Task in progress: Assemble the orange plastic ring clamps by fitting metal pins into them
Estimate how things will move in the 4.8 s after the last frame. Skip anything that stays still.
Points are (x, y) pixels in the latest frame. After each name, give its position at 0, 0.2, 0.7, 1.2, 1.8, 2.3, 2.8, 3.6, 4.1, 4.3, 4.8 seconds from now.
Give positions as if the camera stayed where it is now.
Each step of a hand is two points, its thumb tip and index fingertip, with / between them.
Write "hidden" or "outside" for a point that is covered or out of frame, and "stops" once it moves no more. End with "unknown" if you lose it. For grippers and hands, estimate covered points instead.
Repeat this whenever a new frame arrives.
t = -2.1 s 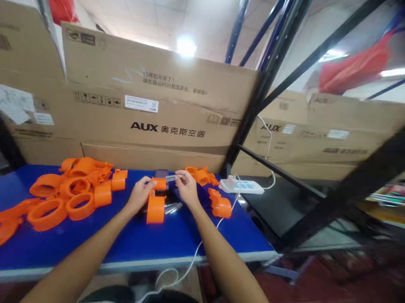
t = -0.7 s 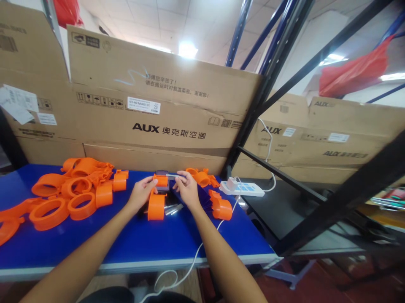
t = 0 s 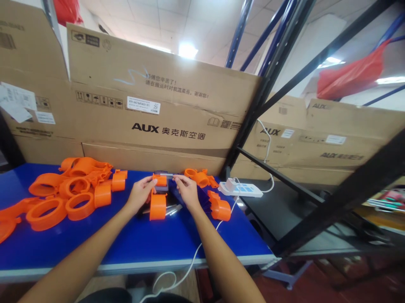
orange plastic ring clamp: (158, 200) (156, 201) (156, 203) (150, 195) (151, 195) (159, 206) (160, 207) (155, 199) (149, 197) stops
black plastic roller: hidden hidden hidden hidden (171, 199) (167, 183) (165, 182) (157, 175) stops
left hand: (156, 180)/(157, 177) (156, 180)/(157, 185) (157, 182)/(159, 184) (149, 175)/(149, 183) (149, 175)/(149, 182) (160, 183)/(161, 181) (162, 186)/(162, 182) (153, 178)/(154, 180) unknown
right hand: (176, 178)/(173, 176) (175, 178)/(172, 177) (169, 185)/(164, 181) (173, 203)/(171, 198) (169, 205)/(170, 199) (170, 186)/(168, 181) (170, 186)/(165, 181) (181, 186)/(179, 182) (171, 190)/(170, 187) (170, 191)/(170, 189) (178, 177)/(179, 173)

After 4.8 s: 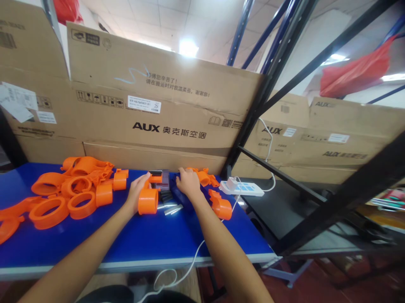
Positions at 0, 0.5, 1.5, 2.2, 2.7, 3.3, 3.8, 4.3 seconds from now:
orange plastic ring clamp: (149, 196) (149, 196) (152, 198) (152, 198) (153, 200) (157, 206) stops
small dark blue plastic piece: hidden hidden (175, 175) (172, 176) (177, 179) (167, 184) (165, 184) (164, 181)
left hand: (150, 173)/(148, 182) (150, 172)/(150, 181) (152, 174)/(153, 181) (153, 174)/(154, 182) (156, 177)/(156, 179) (160, 183)/(159, 177) stops
right hand: (179, 176)/(180, 173) (175, 177)/(175, 174) (178, 172)/(176, 167) (175, 175)/(172, 175) (173, 177)/(175, 177) (168, 184)/(168, 182) (166, 185)/(164, 182) (166, 186)/(162, 180)

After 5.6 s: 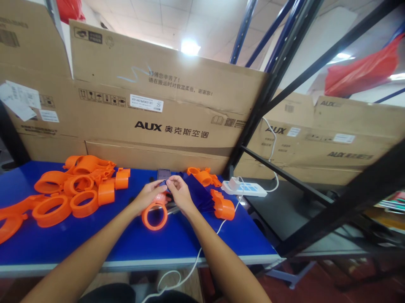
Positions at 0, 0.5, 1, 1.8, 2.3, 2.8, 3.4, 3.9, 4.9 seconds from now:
orange plastic ring clamp: (155, 211) (152, 199) (151, 196) (154, 200) (165, 207) (164, 199) (166, 193) (166, 192) (155, 181)
small dark blue plastic piece: (163, 183) (151, 172) (147, 172) hidden hidden hidden hidden hidden hidden
dark blue plastic cover: hidden hidden hidden (185, 183) (177, 185) (171, 180) (170, 181) (171, 181) (167, 185)
left hand: (168, 187)/(170, 179) (151, 171)/(158, 172) (147, 170)/(153, 171) (152, 173)/(158, 172) (162, 181)/(165, 176) (155, 176)/(157, 168) (157, 178)/(156, 169) (157, 178)/(155, 169) (158, 180)/(152, 172)
right hand: (167, 181)/(170, 180) (171, 190)/(170, 191) (169, 197)/(168, 197) (189, 180)/(188, 181) (173, 182)/(172, 178) (171, 180)/(168, 177) (169, 185)/(170, 175) (170, 185)/(171, 175) (166, 192)/(170, 176)

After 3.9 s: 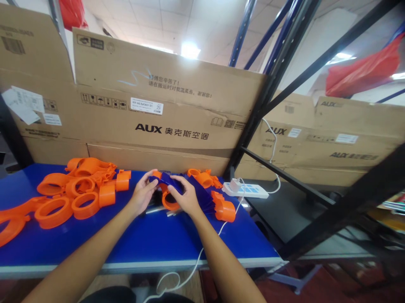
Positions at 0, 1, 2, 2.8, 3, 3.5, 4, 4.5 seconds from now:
orange plastic ring clamp: (166, 194) (153, 182) (170, 188) (145, 174) (145, 176) (145, 179) (144, 178) (141, 178)
black plastic roller: hidden hidden (162, 167) (150, 161) (151, 165) hidden hidden hidden
dark blue plastic cover: (171, 183) (167, 186) (174, 172) hidden hidden hidden hidden hidden
left hand: (157, 180)/(155, 170) (158, 181)/(152, 174) (157, 182)/(160, 170) (142, 170)/(143, 167) (143, 170)/(142, 168) (145, 174)/(142, 170) (140, 174)/(143, 169) (128, 172)/(128, 161)
right hand: (170, 186)/(171, 176) (166, 194)/(170, 177) (180, 177)/(176, 177) (193, 173)/(176, 174) stops

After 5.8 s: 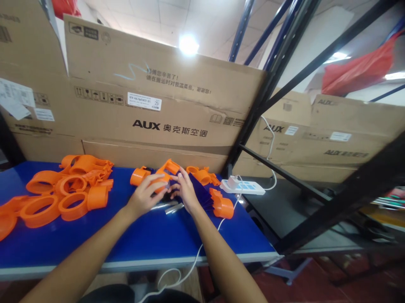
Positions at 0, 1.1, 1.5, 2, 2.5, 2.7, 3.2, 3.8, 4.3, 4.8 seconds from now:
orange plastic ring clamp: (163, 178) (161, 198) (148, 186) (148, 187) (148, 187) (148, 188) (148, 187) (149, 188) (149, 189) (151, 194)
flat metal pin: hidden hidden hidden hidden hidden hidden hidden hidden (167, 202) (174, 181)
left hand: (162, 190)/(165, 184) (162, 182)/(164, 176) (147, 171)/(148, 175) (147, 171)/(148, 176) (147, 171)/(148, 176) (147, 171)/(148, 176) (148, 171)/(148, 174) (149, 172)/(149, 174) (149, 172)/(148, 173) (153, 175)/(151, 174)
right hand: (179, 173)/(179, 167) (177, 175)/(175, 179) (169, 197)/(169, 197) (171, 203)/(172, 201) (170, 202)/(171, 201) (170, 200)/(171, 201) (168, 203)/(168, 204) (170, 205)/(170, 203) (171, 200)/(171, 199) (175, 186)/(172, 178)

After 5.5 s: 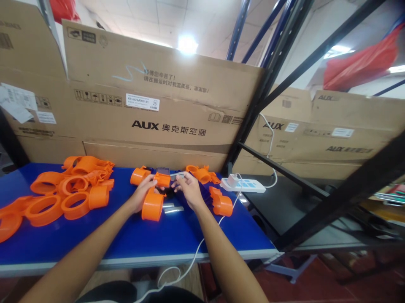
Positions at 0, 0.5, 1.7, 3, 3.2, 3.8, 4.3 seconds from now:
orange plastic ring clamp: (154, 199) (157, 198) (160, 199) (160, 203) (160, 203) (161, 200) (148, 189)
flat metal pin: (176, 176) (175, 173) (164, 173) hidden hidden hidden hidden
black plastic roller: hidden hidden hidden (168, 178) (166, 179) (164, 176) (154, 168)
left hand: (157, 180)/(159, 179) (158, 180)/(161, 177) (158, 179)/(160, 174) (162, 182)/(163, 177) (161, 182)/(162, 176) (159, 180)/(160, 176) (147, 171)/(152, 174)
right hand: (177, 176)/(177, 176) (178, 175)/(174, 176) (172, 182)/(169, 172) (171, 183)/(169, 175) (172, 183)/(167, 176) (172, 184)/(169, 173) (176, 184)/(175, 178)

